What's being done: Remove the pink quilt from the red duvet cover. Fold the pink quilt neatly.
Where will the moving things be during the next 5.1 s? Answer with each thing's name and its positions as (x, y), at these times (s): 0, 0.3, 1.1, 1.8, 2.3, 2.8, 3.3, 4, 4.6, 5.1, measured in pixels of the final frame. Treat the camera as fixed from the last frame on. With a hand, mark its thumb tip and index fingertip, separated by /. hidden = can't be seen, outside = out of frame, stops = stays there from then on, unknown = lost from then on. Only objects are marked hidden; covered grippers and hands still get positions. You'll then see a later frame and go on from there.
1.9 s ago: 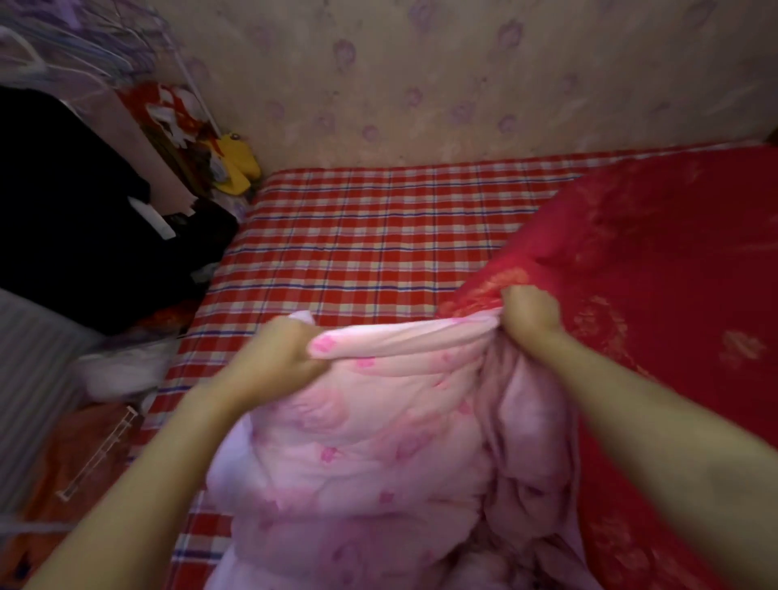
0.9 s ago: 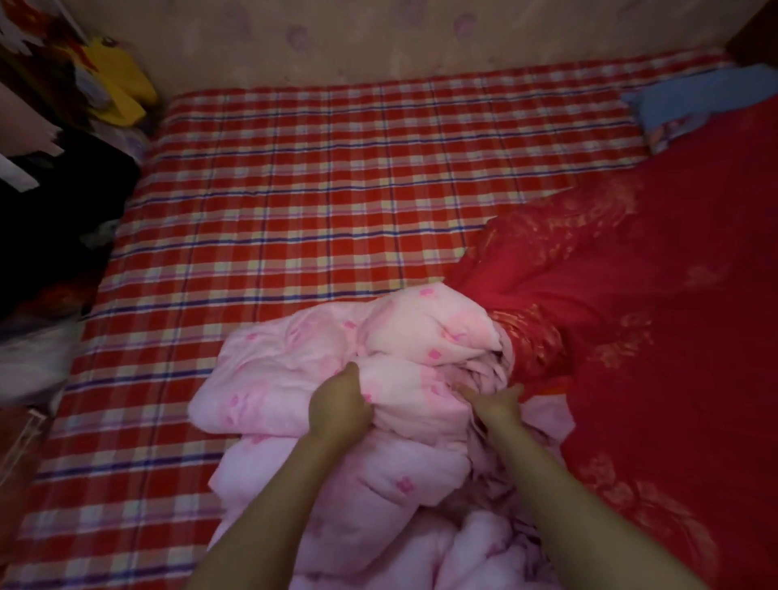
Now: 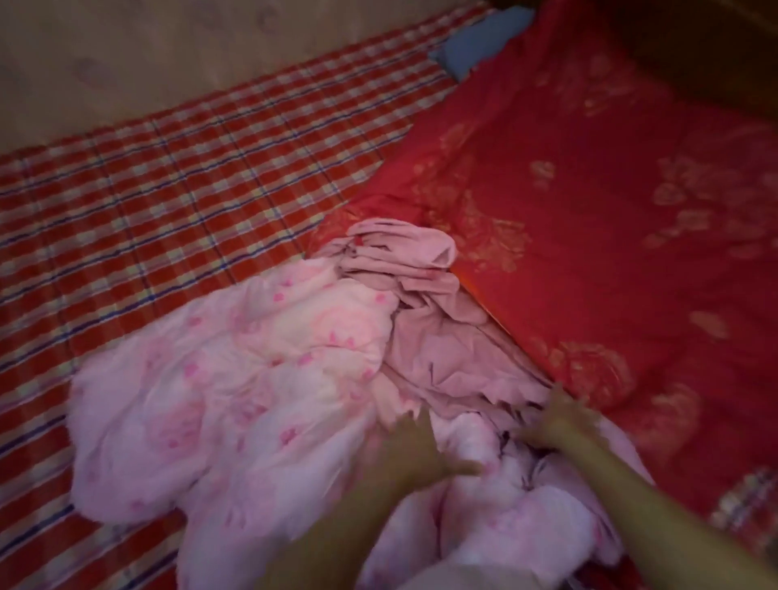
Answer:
pink patterned quilt: (280, 426) (299, 432) (296, 382) (299, 380) (329, 347) (405, 367) (366, 362) (386, 320) (342, 325) (362, 320)
red duvet cover with pink lining: (559, 249) (573, 287) (631, 209) (599, 224) (680, 208) (712, 194) (731, 162) (601, 57) (438, 101) (453, 42)
left hand: (487, 468)/(417, 408) (471, 526)/(434, 492) (285, 327)/(272, 321) (328, 317)/(283, 284) (498, 328)/(463, 294) (527, 305)/(517, 293) (348, 361)/(322, 333) (400, 221)/(365, 225) (365, 256)/(333, 268) (335, 244)/(318, 230)
right hand: (513, 421)/(567, 382) (549, 481)/(588, 478) (728, 251)/(726, 263) (462, 328)/(481, 333) (516, 303)/(507, 282) (584, 297)/(614, 292) outside (440, 187)/(446, 143) (363, 223)/(368, 219) (365, 147)/(371, 150)

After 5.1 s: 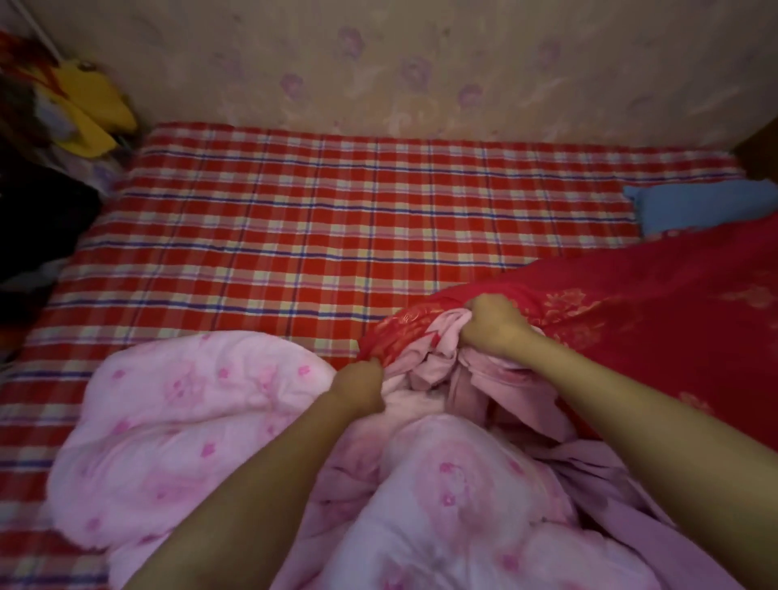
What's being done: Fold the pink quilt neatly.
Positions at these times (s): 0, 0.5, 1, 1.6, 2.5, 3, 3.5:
pink patterned quilt: (359, 487) (471, 504) (475, 526) (470, 527) (470, 479) (481, 477) (515, 416)
red duvet cover with pink lining: (632, 347) outside outside outside outside outside outside
left hand: (376, 395)/(372, 362) (411, 393)/(419, 399) (457, 503)/(445, 511) (474, 465)/(446, 423) (421, 397)/(378, 363) (547, 406)/(526, 374) (444, 280)/(429, 252)
right hand: (463, 324)/(469, 327) (721, 289)/(733, 287) (464, 385)/(444, 318) (544, 421)/(545, 403) (623, 357)/(640, 331) (579, 400)/(637, 388) outside

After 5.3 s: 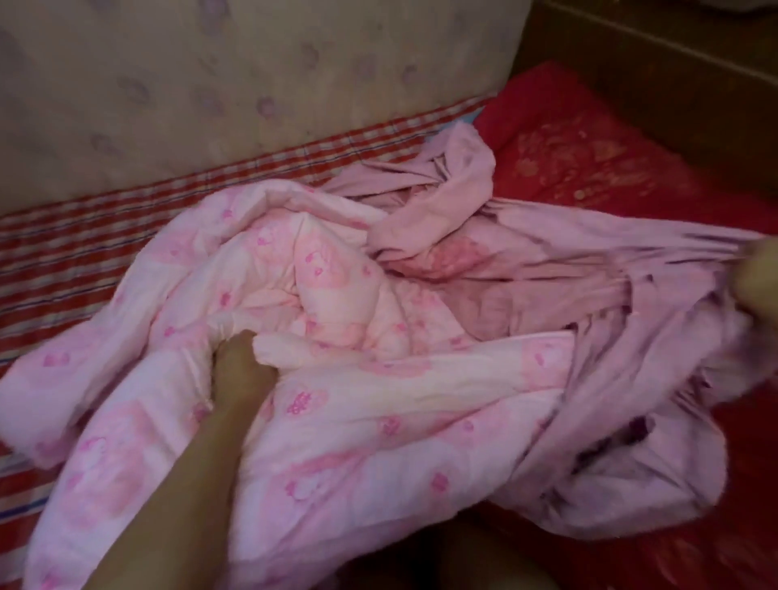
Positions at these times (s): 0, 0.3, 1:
pink patterned quilt: (274, 377) (282, 378) (236, 404)
red duvet cover with pink lining: hidden (664, 345) (712, 407)
left hand: (272, 360)/(263, 361) (417, 371)/(394, 328) (404, 332)/(399, 320)

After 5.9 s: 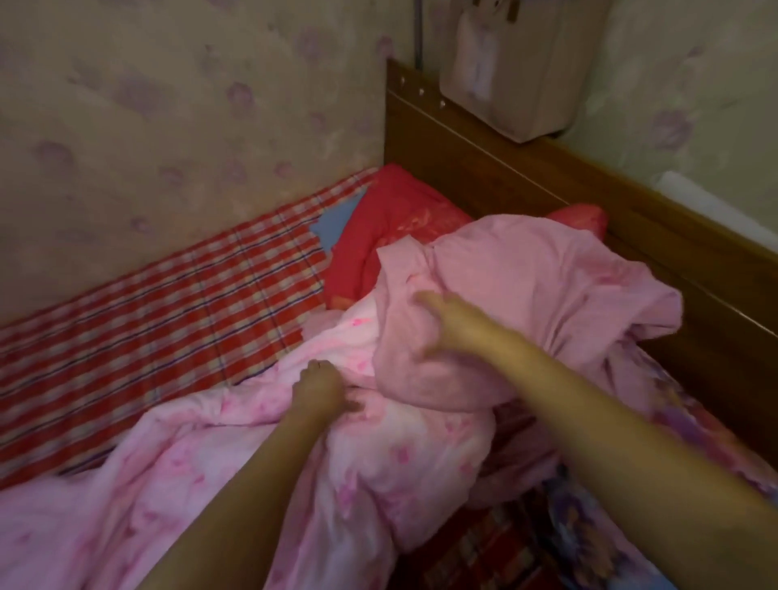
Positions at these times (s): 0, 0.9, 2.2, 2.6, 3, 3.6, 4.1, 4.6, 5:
pink patterned quilt: (316, 474) (379, 384) (331, 543) (379, 487) (386, 469) (307, 485) (350, 352) (351, 434) (321, 423)
red duvet cover with pink lining: (511, 298) (481, 264) (497, 322) (495, 297) (447, 296) (409, 299) (450, 201) (499, 306) (489, 310)
left hand: (363, 412)/(330, 375) (402, 316)/(386, 298) (496, 539)/(462, 538) (485, 528)/(472, 541) (375, 388)/(345, 357) (350, 455)/(354, 414) (251, 270)/(248, 274) (345, 413)/(346, 411) (415, 403)/(427, 389)
right hand: (415, 381)/(408, 324) (540, 258)/(549, 255) (465, 404)/(442, 356) (577, 291)/(580, 286) (519, 292)/(530, 276) (388, 370)/(378, 360) (501, 159)/(502, 162) (566, 373)/(578, 360) (515, 352)/(523, 348)

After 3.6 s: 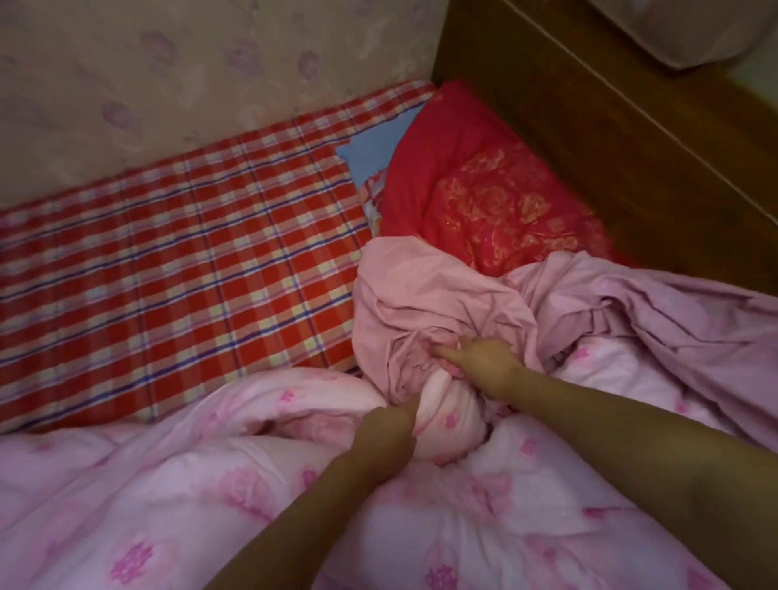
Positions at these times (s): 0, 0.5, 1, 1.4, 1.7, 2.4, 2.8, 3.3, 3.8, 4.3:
pink patterned quilt: (353, 505) (485, 391) (424, 460) (375, 433) (335, 421) (420, 350) (401, 426) (385, 444) (496, 377) (413, 391)
red duvet cover with pink lining: (504, 280) (651, 151) (625, 307) (652, 328) (668, 325) (748, 284) (667, 372) (700, 370) outside (753, 318)
left hand: (405, 469)/(411, 416) (347, 238)/(332, 241) (447, 460)/(430, 440) (528, 441)/(532, 415) (464, 443)/(461, 403) (334, 319)/(325, 260) (452, 356)/(399, 321) (520, 381)/(504, 331) (655, 333)/(677, 261) (588, 353)/(562, 304)
right hand: (459, 366)/(443, 348) outside/(768, 91) (714, 413)/(726, 395) (695, 397)/(691, 385) (498, 379)/(473, 303) outside (674, 349)/(698, 317) (562, 364)/(623, 280) outside (754, 190)/(718, 168)

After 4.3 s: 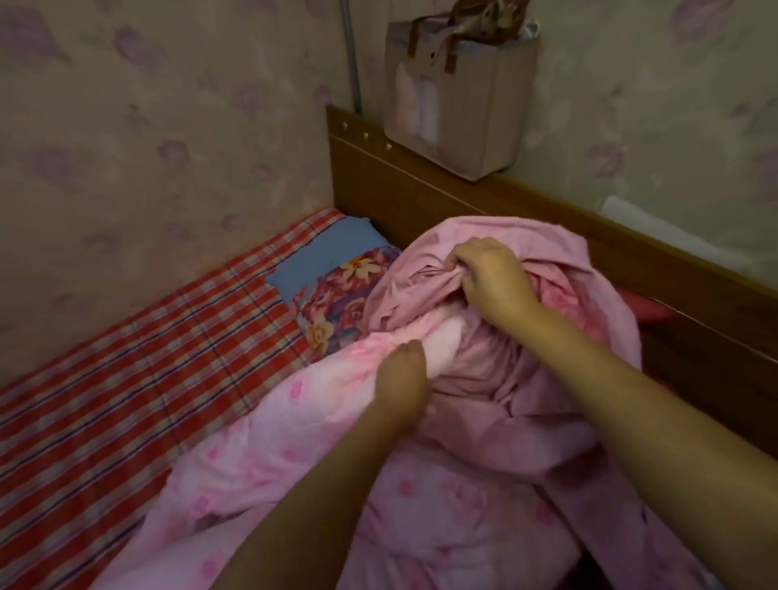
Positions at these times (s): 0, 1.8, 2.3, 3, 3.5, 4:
pink patterned quilt: (340, 468) hidden (442, 445) (396, 396) (409, 400) (422, 407)
red duvet cover with pink lining: (523, 341) (558, 344) (574, 362) (577, 382) (618, 386) (609, 405)
right hand: (470, 272)/(451, 263) (601, 315)/(598, 315) (617, 307)/(632, 291) (700, 434)/(694, 404) (736, 349)/(769, 328) (583, 482)/(590, 483)

